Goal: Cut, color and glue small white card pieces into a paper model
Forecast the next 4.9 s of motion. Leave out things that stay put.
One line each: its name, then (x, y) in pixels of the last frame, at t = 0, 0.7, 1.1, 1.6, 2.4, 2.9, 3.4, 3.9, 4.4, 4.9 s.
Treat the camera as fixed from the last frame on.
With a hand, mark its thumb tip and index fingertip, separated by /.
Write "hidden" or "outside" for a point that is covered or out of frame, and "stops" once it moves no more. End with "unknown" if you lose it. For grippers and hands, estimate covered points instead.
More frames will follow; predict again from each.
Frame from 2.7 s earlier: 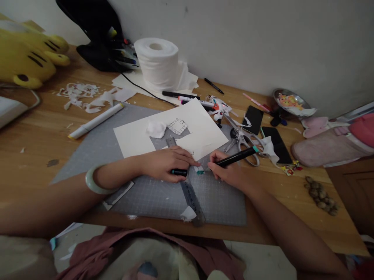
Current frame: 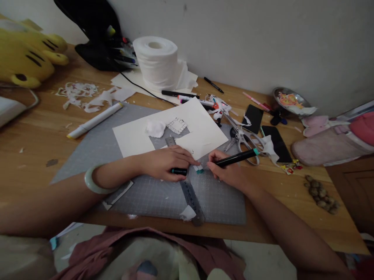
black marker with teal end: (234, 159) (234, 158) (223, 171) (202, 174) stops
black marker cap: (179, 171) (179, 171) (179, 169) (189, 161) (197, 157) (195, 159) (194, 155) (215, 132) (239, 115) (238, 123)
large silver scissors: (242, 133) (242, 133) (242, 133) (242, 134) (259, 125) (265, 129) (277, 127) (286, 127) (323, 122) (315, 120)
wide white paper scrap: (269, 147) (269, 147) (269, 147) (269, 147) (238, 150) (219, 151) (235, 140) (238, 145) (257, 147) (257, 147)
thin white paper strip: hidden hidden hidden hidden (239, 78) (276, 81) (288, 86) (290, 82) (366, 83) (358, 76)
left hand: (184, 179)/(187, 177) (185, 179)/(188, 177) (186, 177)/(195, 172) (194, 164)/(197, 164) (196, 161)/(197, 160) (197, 161)/(195, 162) (196, 159)/(194, 162) (226, 149)/(224, 135) (249, 127)/(248, 124) (239, 137)/(239, 135)
right hand: (207, 164)/(211, 165) (207, 165)/(212, 167) (218, 155)/(211, 153) (245, 146)/(246, 143) (253, 144)/(243, 144) (245, 153)/(243, 148) (257, 143)/(256, 140) (265, 146)/(262, 143) (291, 137)/(291, 132) (279, 140)/(284, 132)

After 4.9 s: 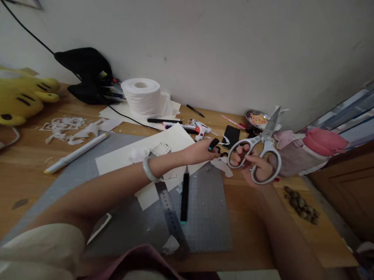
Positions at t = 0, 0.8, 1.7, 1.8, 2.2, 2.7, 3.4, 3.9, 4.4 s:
black marker cap: (213, 145) (174, 174) (155, 151) (150, 147) (143, 144) (106, 124) (176, 175) (177, 178) (163, 162)
large silver scissors: (262, 142) (192, 184) (198, 177) (192, 179) (186, 187) (193, 177) (203, 163) (200, 163) (191, 174)
small card piece with teal patch: (179, 190) (179, 190) (179, 190) (179, 190) (179, 190) (179, 190) (182, 191) (182, 191) (176, 176)
thin white paper strip: (280, 110) (176, 142) (178, 144) (172, 150) (160, 150) (127, 132) (120, 139) stops
left hand: (216, 157)/(216, 155) (178, 183)/(177, 180) (170, 153)/(170, 152) (167, 150)/(167, 147) (158, 148)/(147, 149) (123, 133)/(119, 131) (177, 183)/(175, 179) (178, 183)/(179, 182) (175, 172)/(170, 170)
right hand: (245, 158)/(248, 151) (194, 227)/(189, 214) (204, 210)/(198, 202) (203, 216)/(195, 208) (198, 227)/(185, 220) (201, 215)/(190, 207) (205, 190)/(191, 178) (206, 193)/(191, 177) (196, 194)/(186, 186)

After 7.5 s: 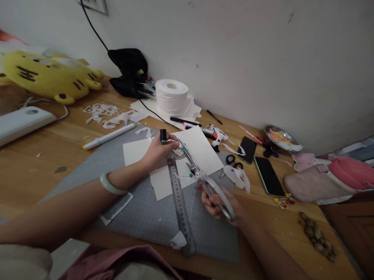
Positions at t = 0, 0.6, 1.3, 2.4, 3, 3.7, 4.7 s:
black marker cap: (164, 135) (165, 139) (166, 143) (168, 146) (167, 145) (170, 144) (170, 144)
left hand: (180, 145)/(174, 139) (177, 142)/(173, 146) (181, 148)/(174, 150) (185, 151)/(174, 152) stops
right hand: (210, 199)/(198, 191) (208, 201)/(197, 192) (206, 201)/(197, 192) (205, 203)/(196, 190) (204, 207)/(196, 192) (206, 203)/(197, 192) (212, 198)/(196, 192)

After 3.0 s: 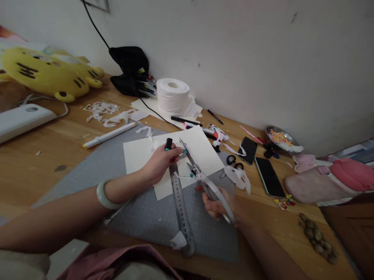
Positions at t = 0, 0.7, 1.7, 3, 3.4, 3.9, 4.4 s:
right hand: (205, 207)/(196, 192) (207, 204)/(197, 192) (213, 199)/(197, 192) (212, 200)/(198, 193) (210, 200)/(198, 194) (210, 201)/(198, 194) (207, 209)/(198, 194)

